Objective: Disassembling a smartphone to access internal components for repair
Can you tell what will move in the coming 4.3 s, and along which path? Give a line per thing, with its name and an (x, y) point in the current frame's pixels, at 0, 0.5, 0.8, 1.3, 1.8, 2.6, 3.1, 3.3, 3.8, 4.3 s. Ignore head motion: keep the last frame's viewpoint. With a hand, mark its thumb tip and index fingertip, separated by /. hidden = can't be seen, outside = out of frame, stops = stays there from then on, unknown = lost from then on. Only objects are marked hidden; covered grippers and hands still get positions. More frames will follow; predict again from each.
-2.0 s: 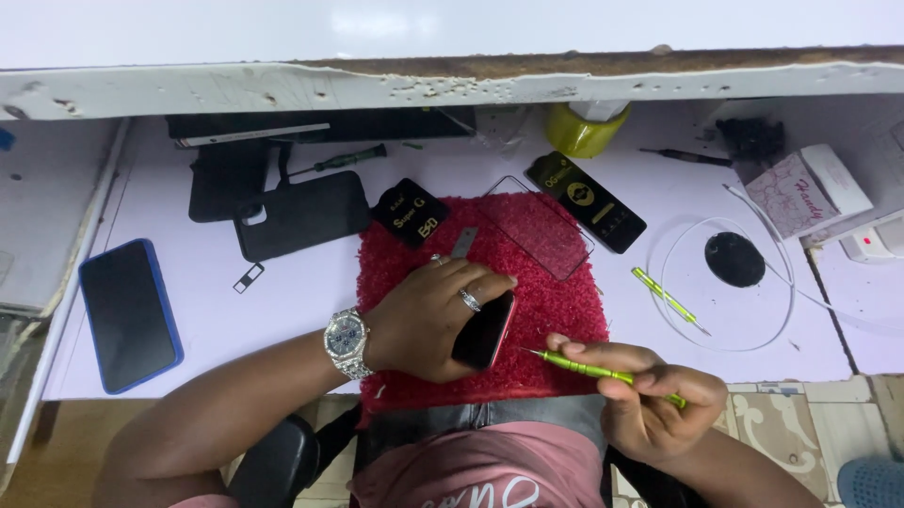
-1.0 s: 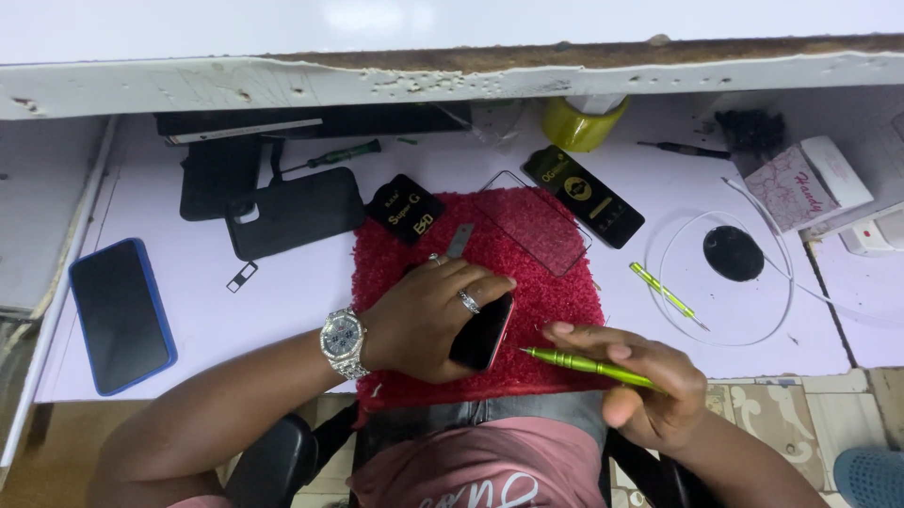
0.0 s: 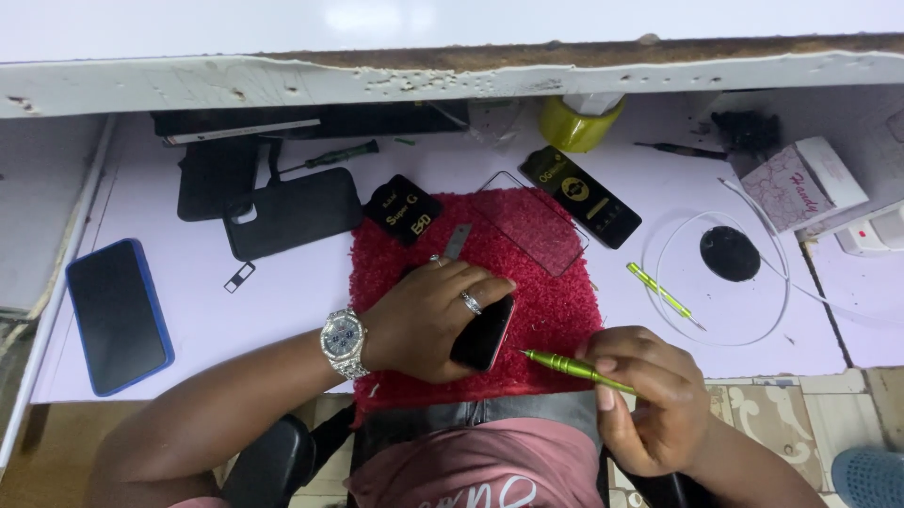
lime green precision screwdriver: (588, 373) (588, 378) (590, 377) (592, 373) (595, 368) (590, 376) (603, 362) (604, 355) (606, 340) hidden
right hand: (610, 392)/(607, 369) (605, 400)/(598, 389) (606, 413)/(610, 386) (609, 406)/(613, 374) (614, 385)/(616, 366) (590, 417)/(613, 390) (637, 402)/(632, 399) (537, 372)/(547, 358) (518, 360)/(526, 349) (549, 325)/(560, 329)

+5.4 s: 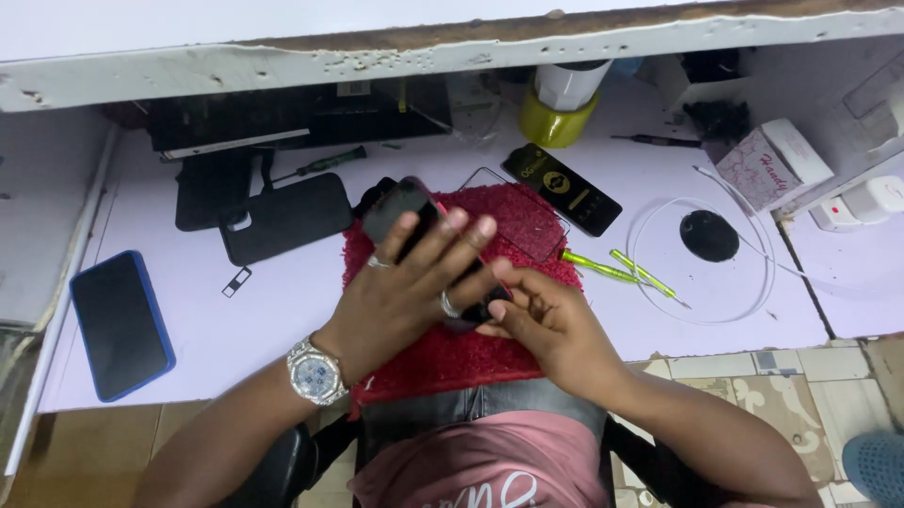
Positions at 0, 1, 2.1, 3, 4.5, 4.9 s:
red smartphone with black screen: (435, 253) (428, 268) (415, 276) (432, 293) (426, 297) (434, 303)
left hand: (453, 277)/(513, 262) (472, 303)/(384, 220) (464, 302)/(384, 226) (430, 290)/(398, 234) (430, 299)/(391, 240) (436, 300)/(400, 238)
right hand: (492, 308)/(477, 278) (485, 343)/(455, 297) (471, 341)/(449, 319) (473, 355)/(446, 315) (465, 340)/(446, 328) (473, 328)/(461, 343)

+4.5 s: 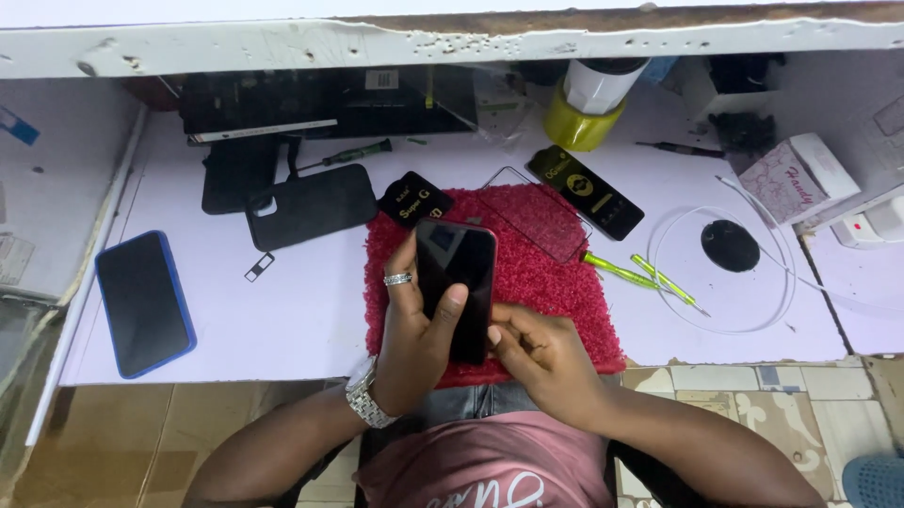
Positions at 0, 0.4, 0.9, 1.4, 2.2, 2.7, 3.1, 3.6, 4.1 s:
red smartphone with black screen: (455, 289) (462, 295) (445, 258) (450, 306) (439, 313) (441, 324) (445, 311) (438, 305) (463, 297)
left hand: (461, 291)/(423, 231) (467, 292)/(430, 230) (433, 278)/(395, 222) (453, 348)/(486, 271) (457, 347)/(478, 278) (474, 357)/(492, 286) (482, 342)/(507, 286) (503, 344)/(483, 265) (500, 341)/(491, 280)
right hand: (490, 333)/(472, 321) (499, 322)/(486, 337) (482, 332)/(479, 263) (509, 315)/(490, 281) (511, 324)/(481, 291) (517, 329)/(490, 302) (516, 320)/(495, 293) (503, 348)/(495, 278) (519, 342)/(504, 277)

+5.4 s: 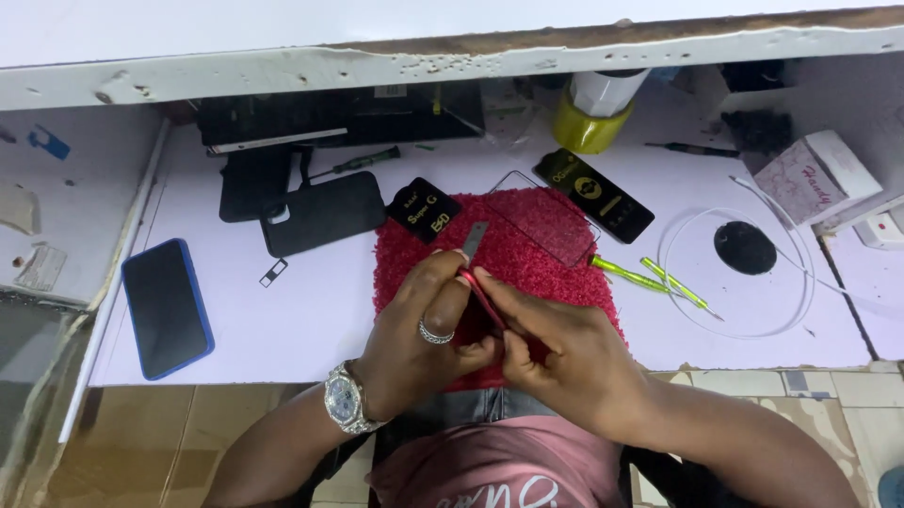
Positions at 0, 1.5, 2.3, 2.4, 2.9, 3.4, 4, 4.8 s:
red smartphone with black screen: (469, 302) (420, 263) (405, 265) (401, 266) (422, 263) (462, 306) (455, 317) (409, 315)
left hand: (492, 328)/(468, 282) (452, 290)/(399, 231) (431, 288)/(379, 240) (430, 289)/(375, 238) (450, 301)/(387, 213) (492, 330)/(446, 289) (476, 332)/(437, 304) (430, 337)/(458, 332)
right hand: (506, 335)/(483, 278) (450, 286)/(425, 241) (443, 287)/(419, 243) (439, 288)/(412, 243) (460, 291)/(443, 241) (498, 339)/(497, 293) (494, 354)/(491, 312) (515, 275)/(485, 251)

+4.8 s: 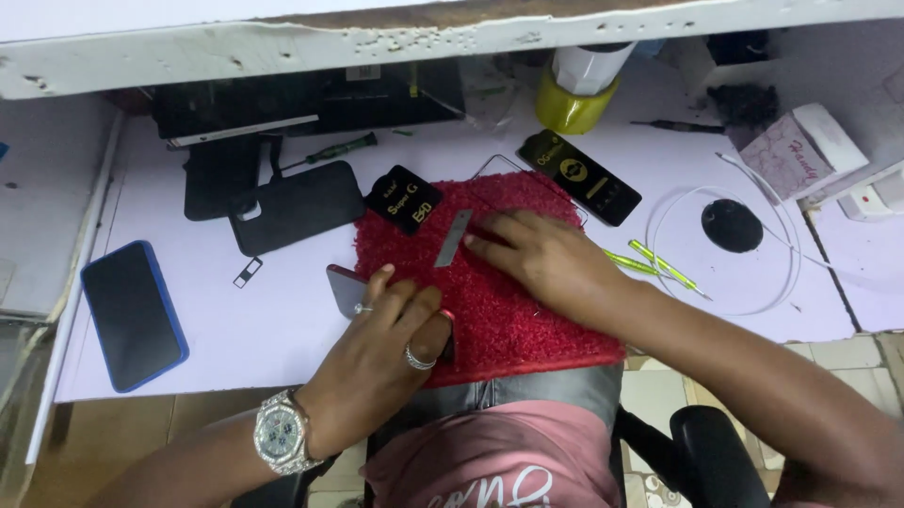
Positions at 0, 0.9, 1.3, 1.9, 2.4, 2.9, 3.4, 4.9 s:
red smartphone with black screen: (391, 313) (433, 284) (476, 210) (441, 314) (441, 321) stops
flat metal blade: (453, 238) (546, 245) (599, 248) (567, 356) (500, 365) (496, 379) stops
left hand: (415, 334)/(443, 329) (474, 311)/(497, 292) (415, 223)/(300, 96) (376, 313)/(456, 269) (392, 314)/(476, 298) (397, 309)/(467, 297) stops
right hand: (501, 264)/(469, 240) (490, 298)/(512, 322) (560, 237)/(576, 281) (555, 389)/(550, 327) (538, 369)/(508, 358) (523, 375)/(507, 372) (522, 376)/(508, 373) (534, 378)/(513, 377)

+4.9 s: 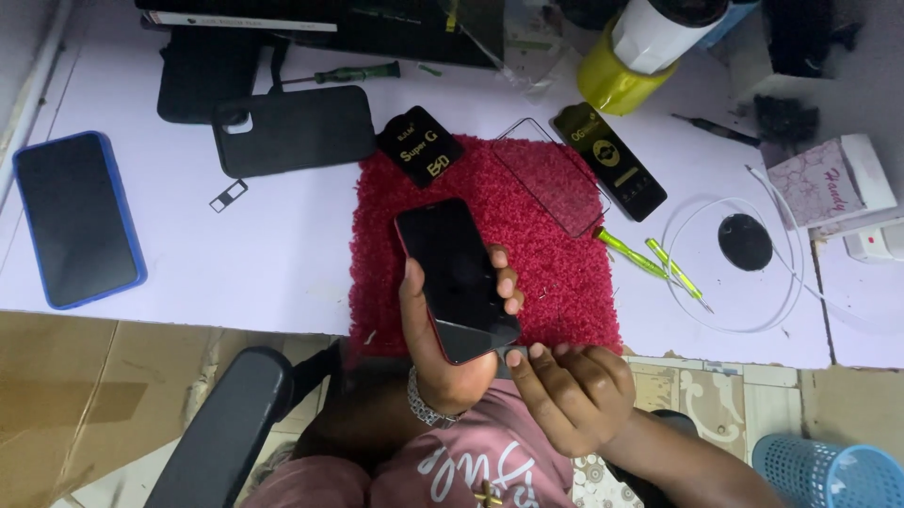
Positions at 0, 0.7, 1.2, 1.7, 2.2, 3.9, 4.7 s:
red smartphone with black screen: (456, 281) (454, 281) (455, 283) (457, 287) (457, 288) (495, 294) (508, 289)
flat metal blade: (507, 356) (507, 359) (507, 362) (559, 321) (612, 279) (612, 279) hidden
left hand: (409, 261)/(489, 255) (409, 265)/(483, 251) (399, 273)/(487, 252) (399, 273)/(486, 253) (411, 288)/(497, 270) (519, 356)/(515, 259) (541, 357)/(518, 305)
right hand: (540, 356)/(520, 352) (533, 373)/(518, 353) (515, 369)/(513, 361) (544, 357)/(556, 370) (491, 393)/(510, 353) (534, 381)/(543, 360) (525, 341)/(486, 247)

